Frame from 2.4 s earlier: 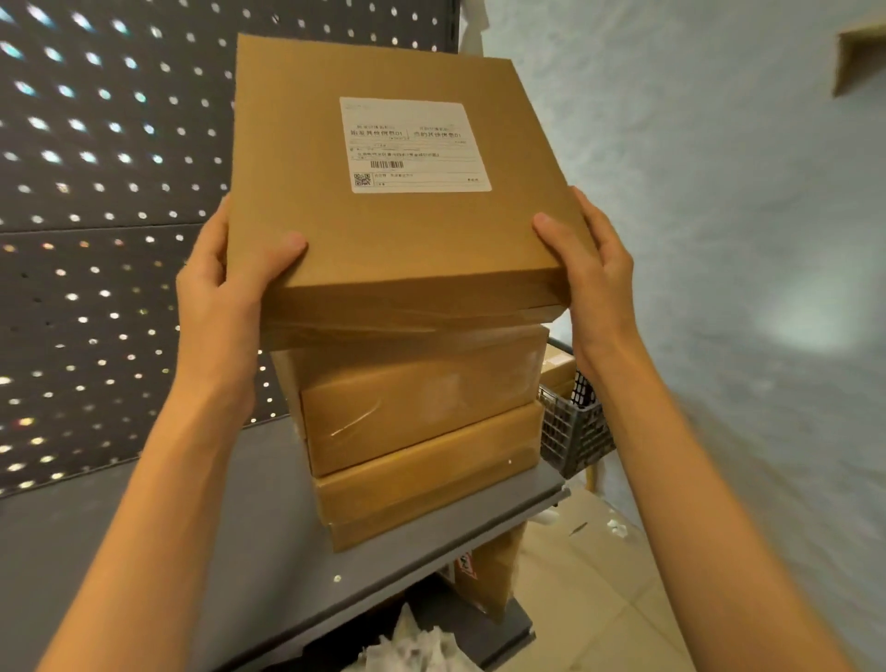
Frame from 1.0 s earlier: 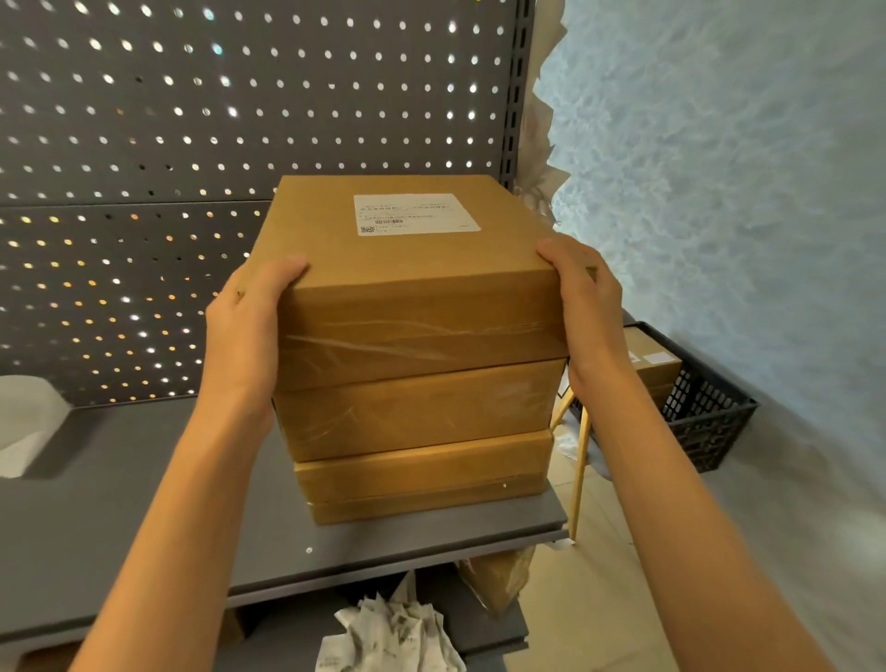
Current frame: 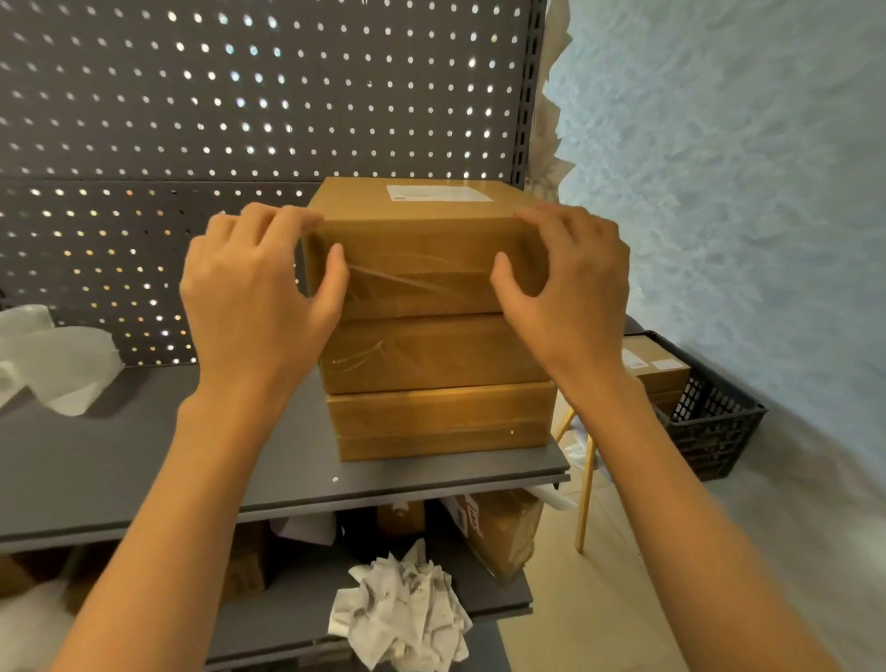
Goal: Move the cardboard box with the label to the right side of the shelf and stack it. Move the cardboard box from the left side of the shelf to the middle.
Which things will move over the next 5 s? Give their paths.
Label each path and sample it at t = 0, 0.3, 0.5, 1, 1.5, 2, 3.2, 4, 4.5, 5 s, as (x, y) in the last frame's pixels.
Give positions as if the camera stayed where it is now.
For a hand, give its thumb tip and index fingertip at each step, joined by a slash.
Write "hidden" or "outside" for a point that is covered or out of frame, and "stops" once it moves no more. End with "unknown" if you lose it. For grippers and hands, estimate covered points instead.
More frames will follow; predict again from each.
brown cardboard box with label: (422, 247) (458, 222) stops
left hand: (335, 238)/(309, 218) (305, 359)/(287, 353) (248, 427)/(230, 421) outside outside outside outside outside outside outside
right hand: (500, 251)/(515, 209) (452, 355)/(462, 330) (402, 406)/(413, 380) (185, 449)/(211, 418) outside outside outside outside outside outside

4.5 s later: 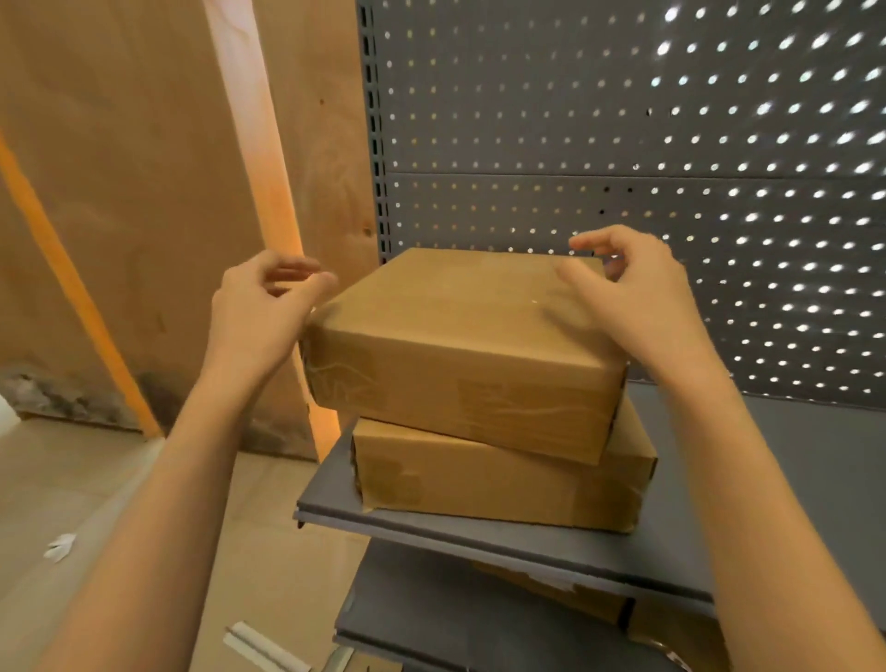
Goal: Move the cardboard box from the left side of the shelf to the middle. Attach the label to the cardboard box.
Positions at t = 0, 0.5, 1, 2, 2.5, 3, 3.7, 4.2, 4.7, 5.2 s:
brown cardboard box: (464, 339) (474, 334) (507, 278) outside (807, 401) (782, 433) (811, 443) (747, 433) stops
left hand: (331, 268)/(327, 263) (360, 298)/(369, 311) (361, 251)/(384, 243) (817, 353)/(797, 327) (772, 396)/(702, 365) (741, 427)/(705, 409) (803, 421)/(756, 363) outside outside outside
right hand: (561, 262)/(564, 237) (544, 324)/(569, 327) (628, 294)/(667, 272) outside outside outside outside outside outside outside

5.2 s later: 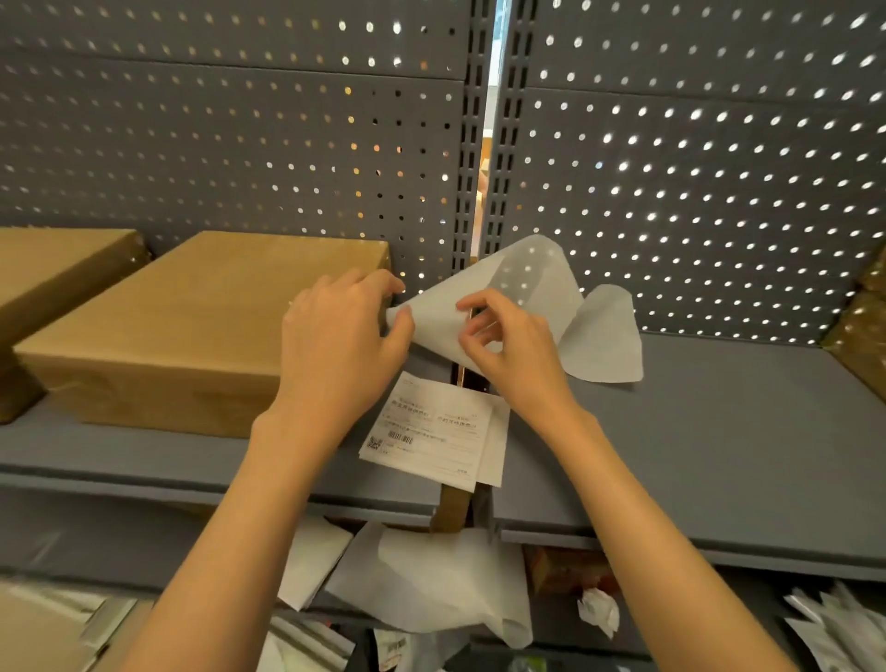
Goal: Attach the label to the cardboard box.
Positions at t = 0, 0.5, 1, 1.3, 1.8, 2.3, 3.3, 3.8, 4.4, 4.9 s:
white printed shipping label: (429, 430) (429, 430) (429, 430) (436, 433) (446, 399) (454, 368) (461, 374) stops
curled white backing paper: (526, 305) (541, 324) (600, 327) stops
folded strip of shipping labels: (440, 435) (440, 435) (440, 435) (448, 450) (434, 458) (434, 448) stops
left hand: (405, 294)/(399, 273) (458, 396)/(447, 357) (440, 387)/(441, 344) (421, 373)/(443, 342) (434, 317)/(438, 310) (442, 301)/(442, 291) (456, 302)/(450, 291) stops
right hand: (463, 329)/(455, 305) (504, 332)/(505, 307) (445, 395)/(443, 368) (442, 401)/(442, 368) (462, 348)/(461, 342) (456, 317)/(452, 297) (457, 303)/(444, 291) (456, 301)/(441, 283) (457, 297)/(447, 293) (453, 294)/(445, 298)

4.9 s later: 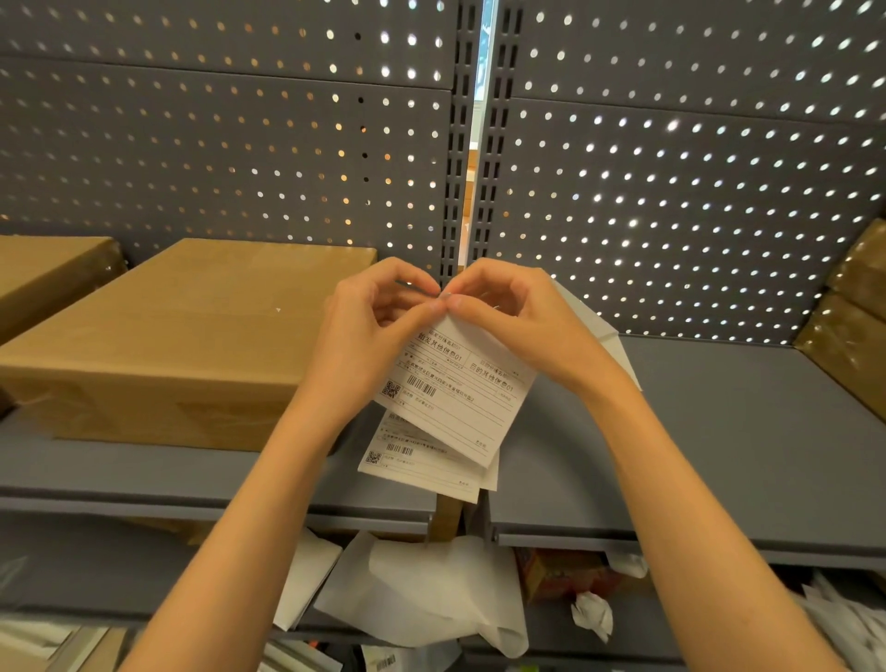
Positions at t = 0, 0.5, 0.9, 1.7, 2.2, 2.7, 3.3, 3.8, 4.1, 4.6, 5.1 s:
white printed shipping label: (455, 381) (455, 381) (455, 382) (453, 374) (450, 361) (448, 366) (438, 339) (407, 296) (380, 268) (304, 259) (321, 280)
folded strip of shipping labels: (432, 452) (431, 452) (430, 453) (428, 450) (427, 447) (422, 453) (429, 441) (426, 428) (430, 404) (450, 426) (449, 446)
left hand: (449, 304)/(442, 292) (448, 314)/(440, 298) (447, 312)/(440, 303) (447, 295)/(446, 288) (425, 291)/(429, 283) (422, 297)/(410, 291) (399, 278)/(390, 278) (352, 249)/(343, 249) (312, 227)/(305, 229) (236, 200)/(224, 199) (258, 218)/(254, 212)
right hand: (447, 298)/(438, 302) (446, 301)/(438, 295) (444, 302)/(438, 302) (437, 289)/(446, 320) (445, 267)/(504, 333) (468, 318)/(435, 286) (469, 322)/(445, 314) (473, 323)/(460, 326) (477, 324)/(469, 329) (502, 316)/(497, 321) (510, 326)/(490, 316)

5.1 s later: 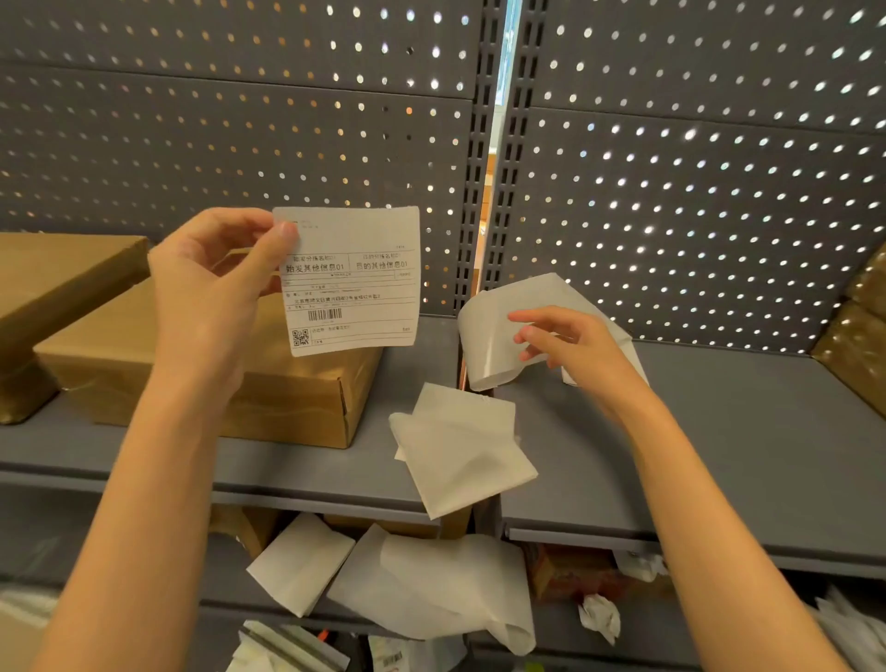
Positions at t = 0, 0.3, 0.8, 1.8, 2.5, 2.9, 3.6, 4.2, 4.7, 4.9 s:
white printed shipping label: (349, 280) (379, 276) (337, 264) (217, 225) (244, 273) (245, 284) (249, 290) (257, 295) stops
left hand: (291, 221)/(287, 216) (314, 218)/(318, 210) (261, 222)/(263, 194) (166, 218)/(179, 178) (202, 258)/(220, 233) (210, 276)/(219, 246) (214, 278)/(225, 251) (220, 284)/(238, 255) (223, 283)/(218, 251) (221, 278)/(214, 245)
right hand: (524, 328)/(506, 318) (498, 278)/(482, 285) (406, 254)/(409, 256) (284, 217)/(281, 207) (299, 258)/(300, 253) (299, 269)/(303, 262) (309, 281)/(305, 277) (312, 287)/(308, 294) (310, 285)/(314, 276) (314, 274)/(312, 280)

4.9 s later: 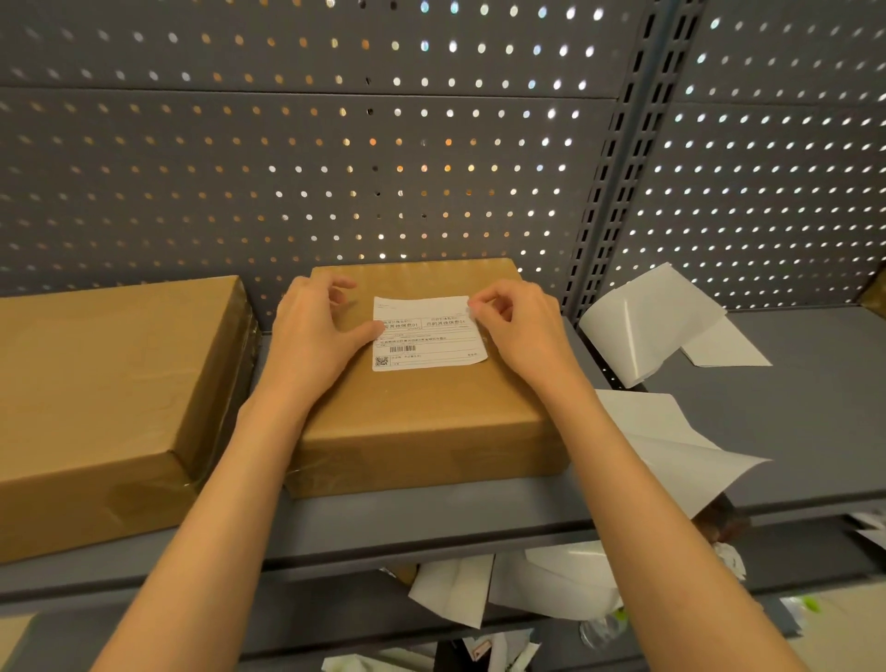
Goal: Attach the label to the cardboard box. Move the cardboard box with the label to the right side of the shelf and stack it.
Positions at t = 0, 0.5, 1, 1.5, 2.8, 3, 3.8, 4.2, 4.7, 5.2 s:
brown cardboard box: (424, 377) (424, 377) (424, 377) (424, 377) (424, 377) (424, 377) (424, 378) (422, 382) (430, 366) (572, 338)
white printed shipping label: (426, 333) (424, 312) (425, 332) (425, 327) (428, 340) (428, 340) (428, 337) (427, 339) (438, 326) (604, 307)
left hand: (382, 318)/(357, 282) (418, 327)/(420, 294) (380, 320)/(377, 306) (422, 358)/(435, 319) (372, 382)/(379, 340) (367, 382)/(377, 342) (323, 361)/(316, 359) (324, 363)/(319, 365) (315, 357)/(318, 341) (440, 332)/(434, 285)
right hand: (478, 300)/(469, 306) (420, 314)/(415, 310) (474, 309)/(471, 298) (431, 344)/(419, 342) (490, 372)/(480, 335) (493, 370)/(483, 335) (531, 348)/(549, 343) (525, 358)/(534, 356) (551, 363)/(558, 345) (757, 400)/(765, 367)

